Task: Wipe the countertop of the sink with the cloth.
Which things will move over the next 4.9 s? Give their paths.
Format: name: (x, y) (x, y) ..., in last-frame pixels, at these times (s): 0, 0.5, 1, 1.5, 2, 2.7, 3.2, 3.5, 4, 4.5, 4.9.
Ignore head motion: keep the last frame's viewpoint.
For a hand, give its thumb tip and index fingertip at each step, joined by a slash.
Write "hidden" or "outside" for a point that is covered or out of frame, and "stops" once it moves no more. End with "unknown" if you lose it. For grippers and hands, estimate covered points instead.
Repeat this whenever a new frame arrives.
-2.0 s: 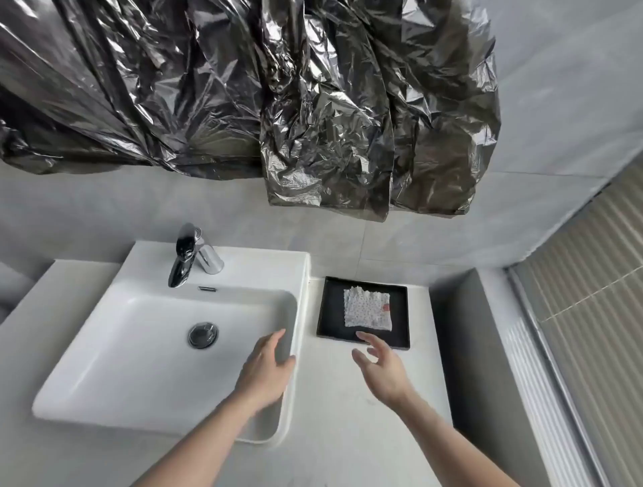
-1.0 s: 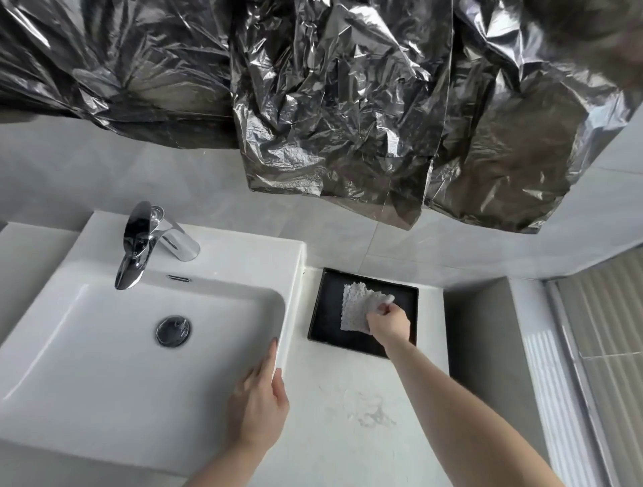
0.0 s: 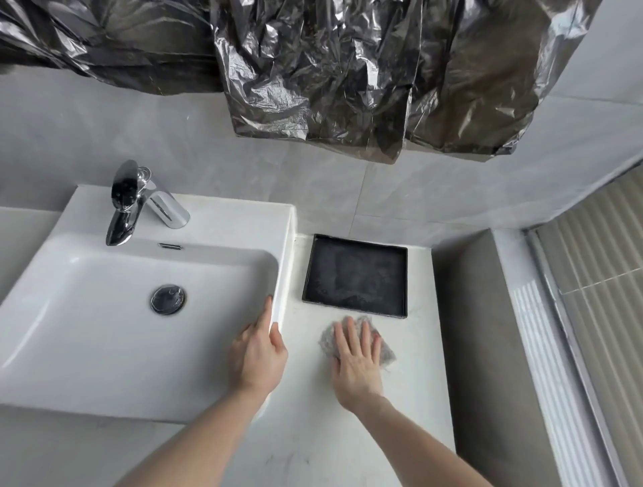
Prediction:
small gray cloth: (357, 341) (359, 345) (343, 371) (361, 374) (334, 366) (403, 357) (318, 392) (419, 373) (291, 412) (434, 388) (281, 439)
left hand: (273, 326)/(266, 295) (274, 325)/(267, 294) (263, 366)/(272, 339) (199, 454)/(165, 426) (203, 451)/(163, 421) stops
right hand: (337, 354)/(340, 322) (341, 357)/(344, 329) (320, 372)/(339, 343) (343, 380)/(353, 349) (310, 368)/(326, 337) (383, 356)/(394, 331) (306, 404)/(304, 371) (415, 374)/(412, 353) (283, 423)/(277, 392) (434, 398)/(434, 373) (277, 446)/(274, 411)

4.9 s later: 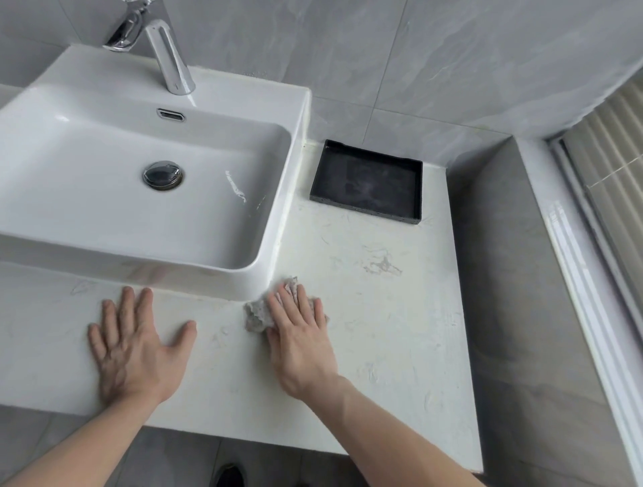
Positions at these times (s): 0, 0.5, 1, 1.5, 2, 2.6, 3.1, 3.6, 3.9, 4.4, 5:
small gray cloth: (283, 308) (438, 300) (306, 331) (424, 313) (368, 350) (318, 363) (439, 364) (311, 400) (419, 401) (383, 395) (392, 311)
right hand: (277, 322)/(275, 290) (441, 314)/(442, 289) (294, 352)/(297, 314) (418, 330)/(424, 301) (358, 373)/(362, 332) (305, 387)/(304, 346) (432, 386)/(438, 353) (292, 430)/(297, 381) (408, 427)/(415, 383) (355, 417)/(376, 375) (368, 327)/(383, 294)

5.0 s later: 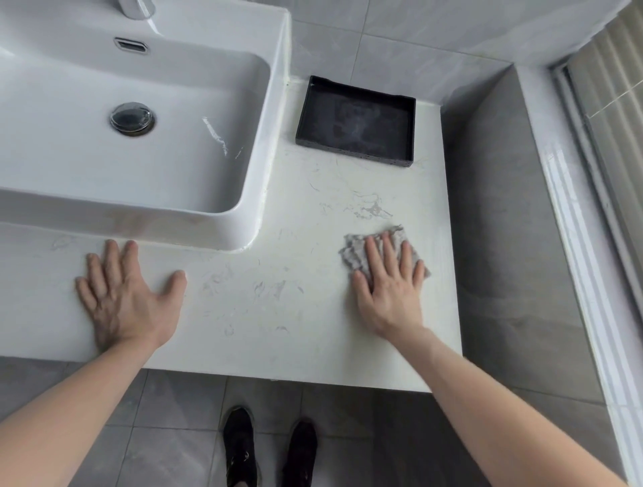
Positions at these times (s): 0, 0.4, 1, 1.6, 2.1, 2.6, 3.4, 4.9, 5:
small gray cloth: (383, 255) (367, 213) (271, 259) (280, 249) (292, 289) (194, 282) (288, 271) (125, 253) (124, 253)
left hand: (177, 274)/(129, 246) (177, 275)/(128, 246) (177, 275)/(129, 245) (177, 274)/(127, 246) (177, 277)/(129, 249) (95, 316)/(109, 279) outside stops
right hand: (359, 270)/(374, 238) (341, 224)/(357, 196) (260, 286)/(259, 247) (261, 276)/(270, 237) (281, 314)/(294, 274) (175, 306)/(200, 266) (260, 283)/(300, 262) (81, 261)/(137, 247) (82, 266)/(132, 248)

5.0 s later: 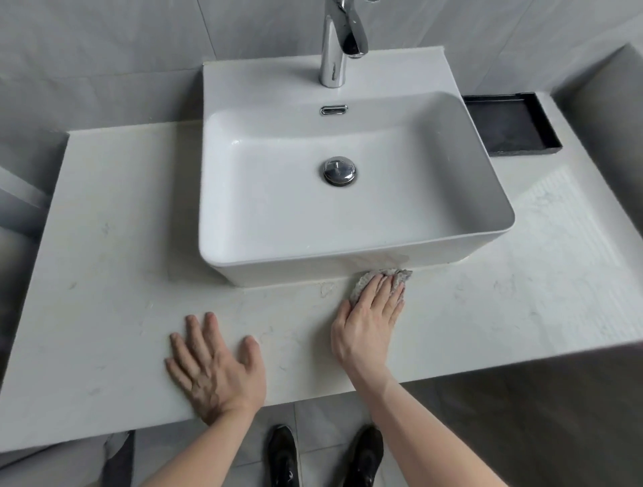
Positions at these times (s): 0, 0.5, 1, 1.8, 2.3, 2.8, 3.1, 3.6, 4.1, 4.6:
small gray cloth: (381, 285) (308, 313) (465, 282) (490, 296) (326, 341) (431, 305) (385, 314) (251, 366) (307, 302) (159, 344)
left hand: (246, 343)/(208, 321) (246, 342)/(209, 320) (245, 343)/(208, 320) (246, 342)/(208, 320) (245, 342)/(207, 320) (245, 344)/(207, 321) (245, 345)/(210, 321) (157, 368)/(155, 333) (24, 369)/(3, 350) (18, 370)/outside
right hand: (351, 306)/(381, 280) (315, 354)/(306, 305) (455, 291)/(478, 264) (492, 321)/(503, 288) (319, 372)/(329, 326) (428, 331)/(437, 295) (375, 343)/(392, 303) (258, 398)/(258, 352) (289, 324)/(315, 291) (166, 377)/(168, 329)

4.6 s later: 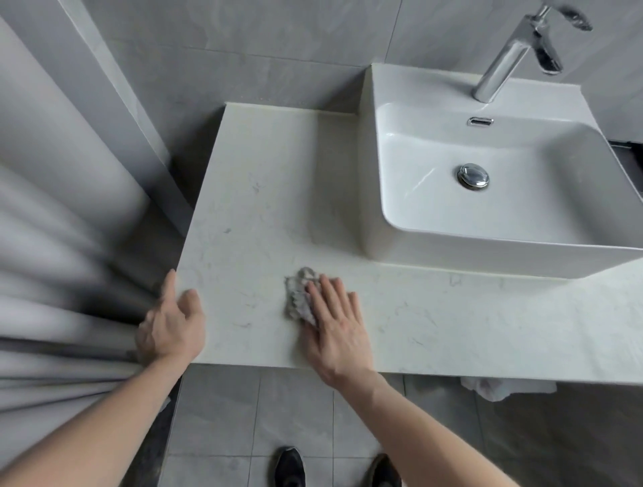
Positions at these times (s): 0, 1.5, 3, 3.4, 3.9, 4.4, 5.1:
small gray cloth: (306, 295) (398, 285) (205, 279) (231, 320) (343, 301) (177, 332) (343, 290)
left hand: (186, 292)/(168, 273) (187, 291)/(170, 272) (165, 301)/(181, 291) (165, 292)/(176, 288) (176, 275)/(183, 273) (178, 276)/(180, 274) (173, 277)/(178, 269)
right hand: (310, 327)/(314, 284) (399, 311)/(409, 276) (194, 312)/(206, 268) (234, 353)/(239, 307) (324, 325)/(349, 291) (180, 364)/(187, 316) (323, 312)/(349, 278)

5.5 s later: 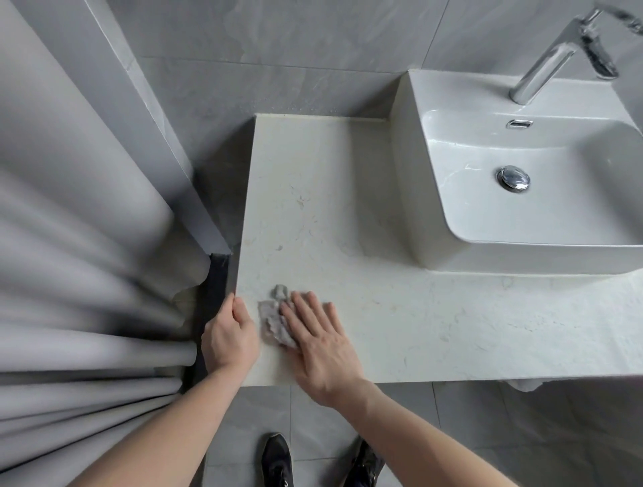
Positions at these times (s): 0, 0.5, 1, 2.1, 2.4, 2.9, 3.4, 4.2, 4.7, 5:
small gray cloth: (281, 316) (462, 292) (267, 285) (254, 272) (338, 262) (302, 250) (321, 252) (241, 261) (373, 219) (289, 220)
right hand: (293, 349)/(290, 302) (448, 316)/(470, 290) (273, 315)/(264, 275) (256, 295)/(254, 262) (355, 293)/(344, 251) (302, 279)/(301, 241) (339, 278)/(328, 241) (247, 280)/(240, 248) (373, 234)/(384, 216) (283, 242)/(288, 210)

